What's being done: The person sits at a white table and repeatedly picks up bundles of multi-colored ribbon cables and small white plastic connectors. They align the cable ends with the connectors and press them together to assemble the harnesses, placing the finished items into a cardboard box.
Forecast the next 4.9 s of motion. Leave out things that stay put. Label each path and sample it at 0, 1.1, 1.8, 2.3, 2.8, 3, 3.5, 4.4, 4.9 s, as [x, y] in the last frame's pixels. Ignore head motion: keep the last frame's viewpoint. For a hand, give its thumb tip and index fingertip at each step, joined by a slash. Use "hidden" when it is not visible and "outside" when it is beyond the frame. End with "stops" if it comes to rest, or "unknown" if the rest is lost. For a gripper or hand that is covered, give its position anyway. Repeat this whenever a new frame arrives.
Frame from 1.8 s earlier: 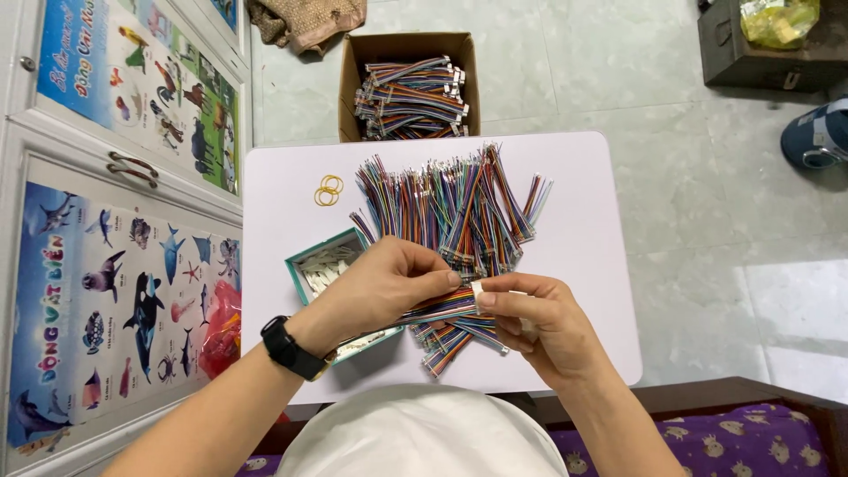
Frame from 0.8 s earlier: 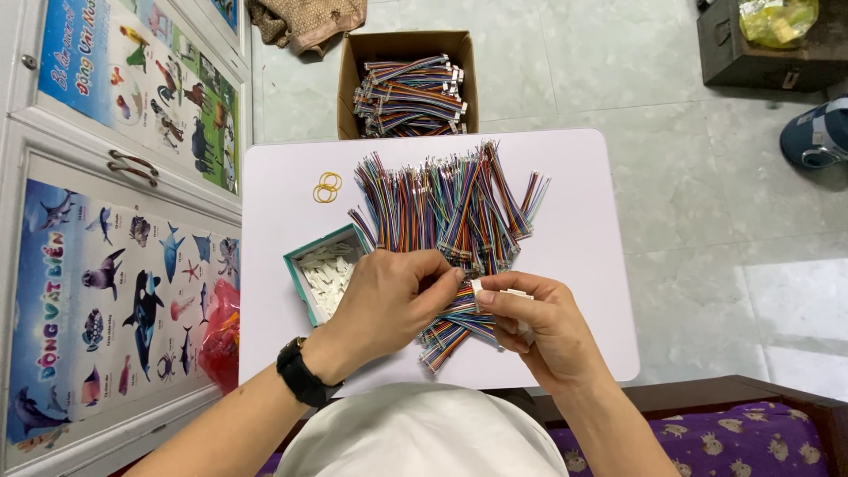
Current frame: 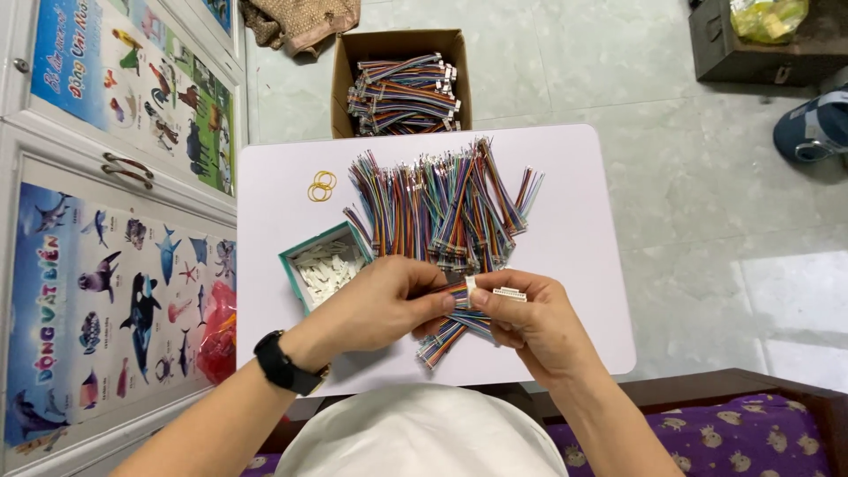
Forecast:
multicolored ribbon cable: [448, 294] [438, 325] [438, 325] [438, 325] [438, 325] [438, 325] [438, 325] hidden hidden
multicolored ribbon cable: hidden [494, 239] [449, 225] [424, 263] [403, 330] [396, 332] [388, 324] [376, 331] [364, 330]
handful of white plastic connectors: [509, 295] hidden [510, 319] [509, 307] [508, 294] [508, 290] [502, 297] [497, 321] [521, 322]
white plastic connector: [470, 290] [491, 300] [491, 300] [491, 300] [491, 300] hidden hidden hidden hidden
left hand: [445, 303]/[446, 318] [441, 247]/[432, 245] [413, 239]/[469, 262] [424, 216]/[440, 227] [461, 280]/[465, 285] [462, 280]/[465, 284] [454, 275]/[458, 283] [447, 300]/[460, 303] [439, 322]/[449, 323]
right hand: [474, 299]/[471, 283] [513, 271]/[511, 276] [479, 284]/[472, 304] [446, 320]/[444, 341] [478, 244]/[468, 263] [488, 246]/[472, 265] [481, 235]/[465, 270] [468, 285]/[456, 274] [480, 310]/[465, 293]

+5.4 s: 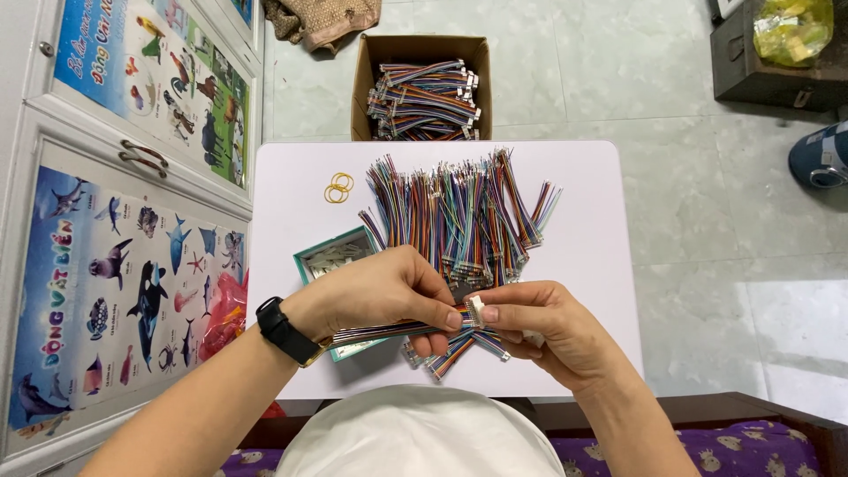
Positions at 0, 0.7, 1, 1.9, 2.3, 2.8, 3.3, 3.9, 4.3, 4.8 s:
multicolored ribbon cable: [395, 330] [408, 330] [413, 328] [476, 305] [456, 325] [456, 325] hidden hidden hidden hidden
multicolored ribbon cable: hidden hidden hidden hidden [498, 234] [472, 248] [482, 222] [446, 323] [445, 344] [446, 342]
handful of white plastic connectors: [533, 335] [519, 314] [510, 313] hidden hidden [529, 339] [529, 331] [528, 319] [528, 311] [523, 311]
white plastic connector: [476, 311] [470, 308] [464, 308] [496, 294] [497, 302] hidden hidden hidden hidden hidden
left hand: [452, 326]/[456, 330] [456, 321]/[458, 335] [445, 316]/[433, 334] [475, 306]/[476, 289] [463, 276]/[465, 277] [490, 279]/[519, 269] [487, 286]/[498, 285] [481, 272]/[489, 283] [488, 300]/[492, 302] [487, 299]/[490, 316]
right hand: [493, 319]/[477, 297] [475, 317]/[472, 311] [465, 319]/[463, 310] [506, 268]/[513, 282] [519, 261]/[521, 269] [517, 304]/[498, 312] [491, 298]/[482, 312] [504, 292]/[486, 306] [504, 262]/[494, 284] [493, 272]/[479, 276]

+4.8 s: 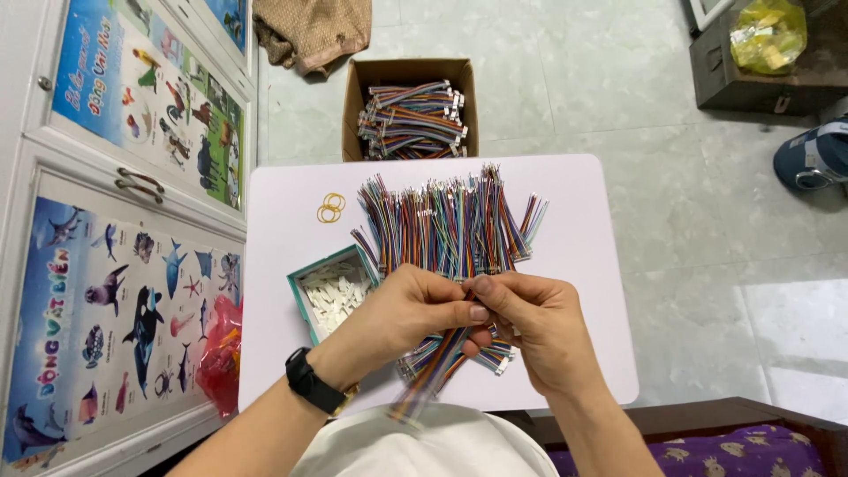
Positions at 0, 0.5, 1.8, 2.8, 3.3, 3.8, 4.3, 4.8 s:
multicolored ribbon cable: [440, 358] [420, 342] [397, 354] [396, 350] [416, 337] [439, 314] [446, 331] [448, 346]
handful of white plastic connectors: [516, 324] [512, 323] [528, 360] [525, 332] [522, 332] hidden hidden hidden
white plastic connector: hidden hidden [476, 336] [471, 325] [472, 320] [477, 310] [473, 326] hidden
left hand: [479, 314]/[483, 331] [465, 299]/[477, 303] [453, 352]/[455, 362] [454, 348]/[448, 358] [454, 331]/[448, 355] [462, 324]/[434, 344] [465, 334]/[458, 347] [441, 310]/[448, 307]
right hand: [485, 286]/[472, 291] [514, 306]/[471, 261] [492, 337]/[476, 332] [478, 334]/[476, 322] [475, 332]/[473, 318] [485, 319]/[479, 310] [484, 318]/[479, 315] [474, 276]/[477, 286]

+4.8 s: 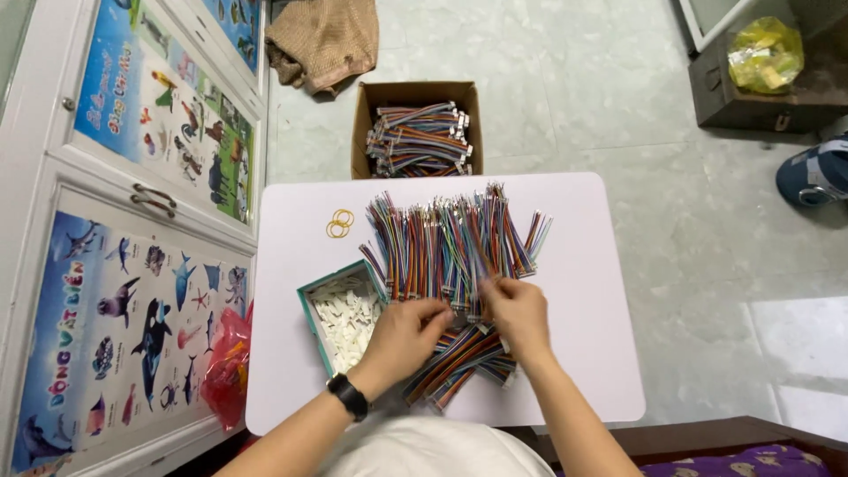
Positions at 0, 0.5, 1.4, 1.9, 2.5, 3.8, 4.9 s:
multicolored ribbon cable: hidden [493, 255] [477, 264] [468, 270] [445, 361] [413, 363] [398, 362]
handful of white plastic connectors: hidden [525, 317] hidden hidden hidden [496, 326] [517, 349]
left hand: [446, 320]/[452, 317] [464, 298]/[474, 300] [489, 323]/[496, 340] [478, 290]/[493, 297] [489, 322]/[490, 330] [454, 327]/[465, 332] [454, 353]/[451, 370]
right hand: [478, 286]/[481, 297] [523, 268]/[507, 278] [500, 325]/[489, 338] [486, 336]/[475, 346] [504, 285]/[482, 293] [479, 317]/[470, 311] [488, 338]/[470, 332]

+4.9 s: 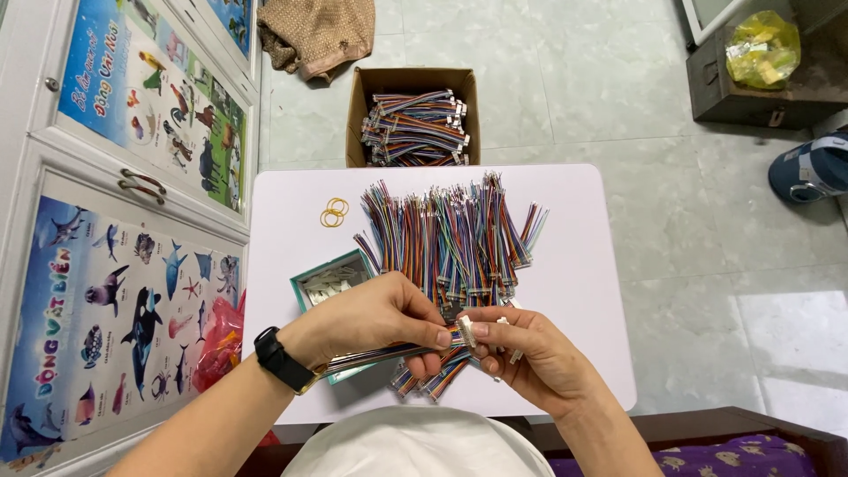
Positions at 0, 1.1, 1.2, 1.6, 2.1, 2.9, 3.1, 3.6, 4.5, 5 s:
multicolored ribbon cable: [391, 352] [390, 347] [390, 347] [390, 347] [391, 346] [397, 343] [397, 343] [397, 345] [401, 351] [445, 311]
handful of white plastic connectors: [510, 341] [513, 340] [512, 339] [511, 339] [510, 337] [512, 326] [516, 327] [515, 326] [509, 324] [506, 308]
white plastic connector: [466, 331] [469, 334] [469, 333] [468, 332] [468, 329] [472, 329] [471, 330] [471, 330] [469, 324] [470, 307]
left hand: [446, 344]/[444, 360] [444, 346]/[441, 358] [444, 343]/[443, 357] [442, 344]/[444, 356] [448, 342]/[447, 356] [453, 341]/[443, 357] [449, 344]/[440, 357] [452, 344]/[442, 356] [455, 336]/[459, 352] [455, 308]/[459, 324]
right hand: [481, 329]/[464, 323] [483, 333]/[468, 322] [483, 332]/[468, 320] [482, 332]/[466, 321] [480, 330]/[464, 319] [481, 333]/[468, 322] [480, 335]/[470, 323] [480, 336]/[473, 324] [473, 335]/[469, 320] [471, 315]/[470, 300]

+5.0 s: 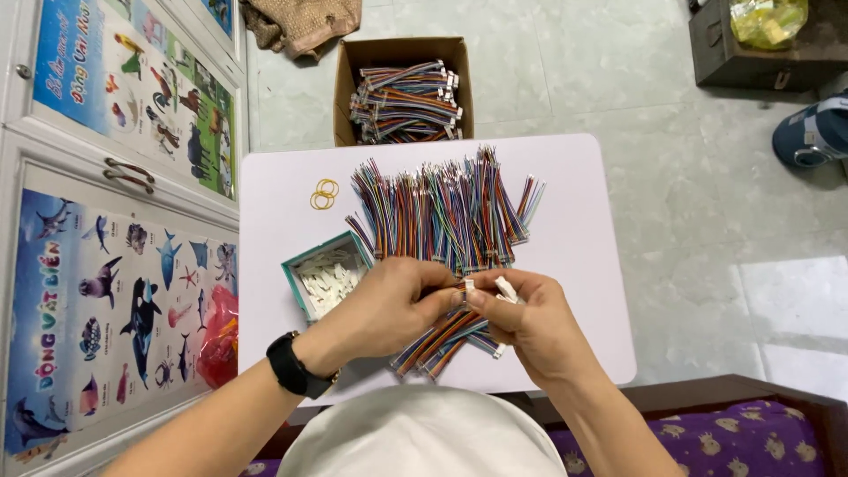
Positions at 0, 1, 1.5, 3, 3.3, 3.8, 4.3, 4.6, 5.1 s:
multicolored ribbon cable: [444, 297] [464, 315] [447, 327] hidden hidden hidden hidden hidden hidden
multicolored ribbon cable: hidden hidden [476, 228] [439, 346] [433, 346] [429, 348] [426, 347] [408, 352] [427, 367]
handful of white plastic connectors: [506, 291] hidden hidden hidden hidden hidden hidden [499, 326] hidden
white plastic connector: [469, 291] [494, 306] [493, 297] hidden hidden hidden hidden hidden hidden
white plastic connector: hidden hidden hidden hidden hidden hidden hidden [485, 316] [464, 334]
left hand: [454, 293]/[458, 309] [460, 315]/[462, 287] [452, 288]/[460, 289] [490, 308]/[491, 310] [475, 305]/[480, 306] [480, 297]/[483, 309] [468, 296]/[479, 305] [453, 320]/[459, 333] [466, 358]/[471, 362]
right hand: [470, 300]/[469, 285] [475, 268]/[494, 277] [488, 256]/[490, 265] [490, 257]/[474, 265] [493, 260]/[477, 267] [496, 262]/[474, 279] [486, 270]/[472, 279] [483, 299]/[467, 278] [478, 340]/[466, 333]

